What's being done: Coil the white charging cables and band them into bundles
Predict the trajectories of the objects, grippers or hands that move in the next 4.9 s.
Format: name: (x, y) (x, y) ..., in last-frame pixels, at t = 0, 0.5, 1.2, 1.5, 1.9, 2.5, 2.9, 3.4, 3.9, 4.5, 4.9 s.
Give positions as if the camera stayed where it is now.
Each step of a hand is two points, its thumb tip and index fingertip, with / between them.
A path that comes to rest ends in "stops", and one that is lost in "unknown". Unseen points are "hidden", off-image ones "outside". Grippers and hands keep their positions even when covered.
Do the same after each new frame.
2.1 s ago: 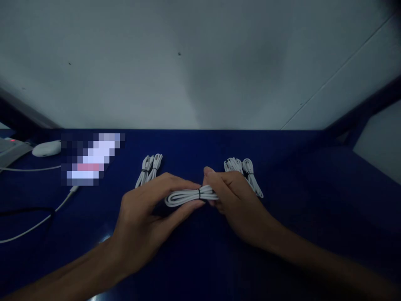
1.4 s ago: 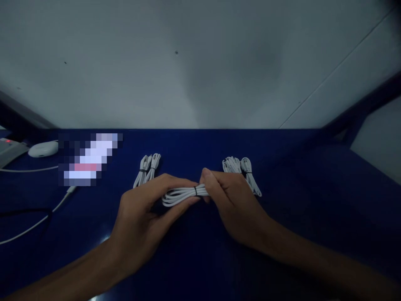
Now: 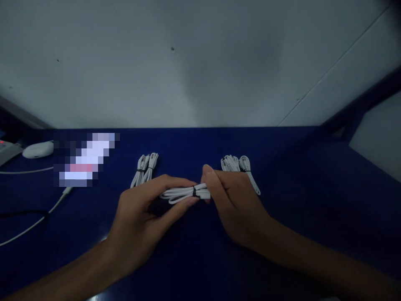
left hand: (195, 199)/(201, 187) (192, 199)/(197, 187) (194, 200)/(200, 185) (191, 200)/(197, 187) (194, 199)/(196, 187) (196, 201)/(199, 191) (194, 198)/(196, 192) (199, 201)/(200, 200) (197, 202)/(198, 197) (194, 199)/(200, 190) (191, 193)/(198, 189)
right hand: (201, 168)/(216, 203) (203, 171)/(218, 201) (198, 170)/(208, 208) (196, 169)/(205, 208) (195, 170)/(204, 206) (196, 172)/(208, 210) (196, 173)/(212, 203) (199, 176)/(214, 208) (200, 173)/(213, 205) (201, 166)/(211, 204) (205, 168)/(217, 198)

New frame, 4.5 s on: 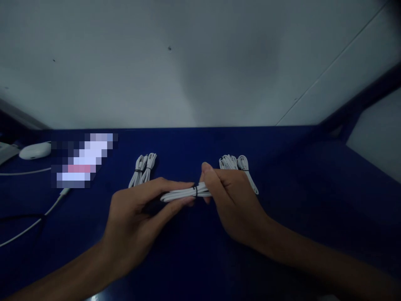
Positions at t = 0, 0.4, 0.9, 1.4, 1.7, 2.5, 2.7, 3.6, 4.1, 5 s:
coiled white charging cable: (192, 192) (191, 188) (189, 195) (188, 194) (187, 194) (190, 194) (186, 190) (191, 196) (187, 188) (177, 184)
left hand: (192, 199)/(198, 189) (189, 193)/(196, 188) (192, 200)/(197, 189) (195, 200)/(198, 191) (193, 200)/(196, 192) (191, 198)/(200, 190) (188, 192)/(193, 188) (193, 202)/(201, 194) (194, 194)/(195, 183) (170, 170)/(176, 167)
right hand: (199, 165)/(209, 203) (203, 167)/(215, 197) (200, 171)/(215, 203) (204, 174)/(210, 204) (203, 175)/(210, 204) (193, 176)/(209, 208) (195, 177)/(207, 208) (189, 178)/(217, 208) (192, 174)/(208, 200) (184, 187)/(185, 204)

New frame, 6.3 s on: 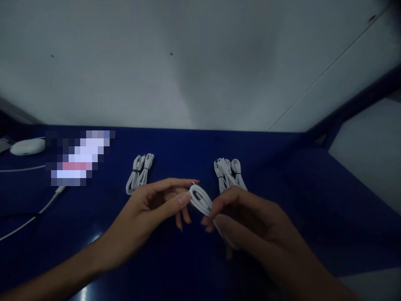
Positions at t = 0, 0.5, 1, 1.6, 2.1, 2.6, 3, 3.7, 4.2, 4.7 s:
coiled white charging cable: (207, 209) (204, 219) (243, 175) (236, 177) stops
left hand: (194, 193)/(201, 186) (201, 210)/(207, 199) (191, 200)/(198, 195) (193, 199)/(198, 198) (192, 198)/(198, 198) (192, 199)/(199, 198) (191, 199)/(197, 199) (191, 198)/(196, 199) (186, 201)/(194, 200) (153, 171)/(143, 165)
right hand: (210, 212)/(209, 221) (196, 225)/(199, 221) (238, 165)/(238, 168) (234, 163)/(234, 160) (231, 169)/(233, 166) (234, 165)/(235, 166) (232, 165)/(235, 165) (237, 166)/(236, 166) (238, 165)/(236, 165) (239, 164)/(240, 166)

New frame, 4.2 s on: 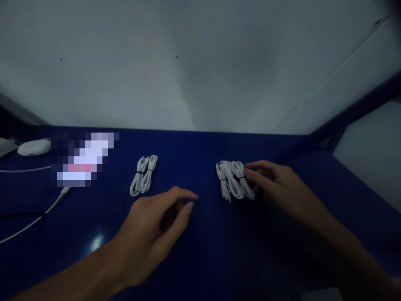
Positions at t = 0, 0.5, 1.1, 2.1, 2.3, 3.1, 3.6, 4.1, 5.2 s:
coiled white charging cable: (149, 173) (148, 171) (157, 173) (187, 174) (187, 176) (184, 180) (180, 184) (180, 184) (178, 177)
black twist tie: (150, 170) (148, 171) (158, 173) (188, 177) (188, 180) (187, 181) (183, 184) (183, 183) (188, 178)
left hand: (194, 205)/(201, 204) (159, 173)/(149, 167) (161, 175)/(154, 175) (188, 176)/(190, 167) (188, 179)/(191, 166) (187, 181)/(186, 171) (184, 179)/(187, 169) (182, 179)/(194, 171) (185, 179)/(186, 172)
right hand: (243, 168)/(241, 167) (245, 167)/(245, 169) (204, 171)/(201, 179) (187, 183)/(188, 177) (188, 183)/(189, 180) (186, 187)/(190, 187) (183, 191)/(190, 193) (187, 190)/(198, 186) (189, 184)/(192, 181)

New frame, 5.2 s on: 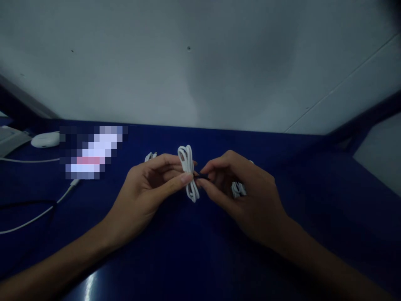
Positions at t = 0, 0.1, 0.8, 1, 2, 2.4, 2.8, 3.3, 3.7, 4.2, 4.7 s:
coiled white charging cable: (189, 173) (190, 175) (192, 170) (192, 170) (199, 175) (192, 171) (195, 170) (190, 174) (191, 178) (197, 170) (198, 170)
black twist tie: (200, 175) (200, 175) (201, 179) (200, 179) (204, 185) (199, 177) (200, 180) (198, 177) (198, 178) (201, 179) (203, 181)
left hand: (195, 176)/(196, 168) (196, 177)/(197, 169) (194, 185)/(194, 169) (196, 184)/(194, 170) (195, 187)/(197, 174) (199, 179)/(194, 167) (196, 184)/(195, 169) (199, 183)/(193, 169) (198, 182)/(195, 171) (202, 183)/(198, 167) (196, 182)/(195, 169)
right hand: (199, 181)/(203, 178) (200, 180)/(202, 182) (200, 179)/(208, 194) (200, 181)/(206, 191) (202, 184)/(209, 199) (207, 178)/(203, 183) (201, 181)/(201, 189) (204, 180)/(199, 183) (208, 177)/(200, 183) (204, 178)/(201, 188) (200, 184)/(211, 197)

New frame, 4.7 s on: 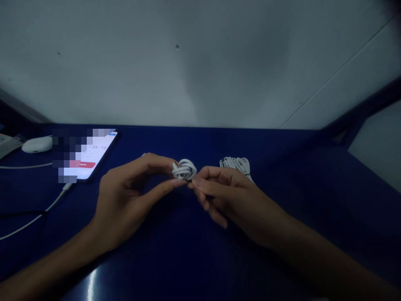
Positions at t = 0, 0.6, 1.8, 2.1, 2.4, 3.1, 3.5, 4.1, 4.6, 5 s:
coiled white charging cable: (184, 171) (184, 175) (170, 166) (168, 164) (143, 144) (147, 170) (147, 170) (148, 177) (150, 180) (156, 188)
black twist tie: (189, 181) (190, 182) (187, 181) (187, 182) (191, 185) (188, 174) (184, 175) (184, 174) (185, 175) (186, 178)
left hand: (183, 183)/(181, 170) (190, 187)/(189, 172) (181, 172)/(174, 164) (179, 168)/(171, 163) (156, 149)/(149, 145) (178, 171)/(171, 179) (180, 166)/(176, 178) (179, 167)/(185, 182) (180, 168)/(180, 190) (180, 175)/(173, 200)
right hand: (185, 185)/(198, 198) (184, 180)/(189, 191) (188, 179)/(196, 197) (186, 176)/(195, 194) (184, 177)/(194, 192) (193, 172)/(189, 185) (188, 179)/(196, 204) (188, 174)/(195, 203) (186, 180)/(206, 203) (186, 186)/(213, 206)

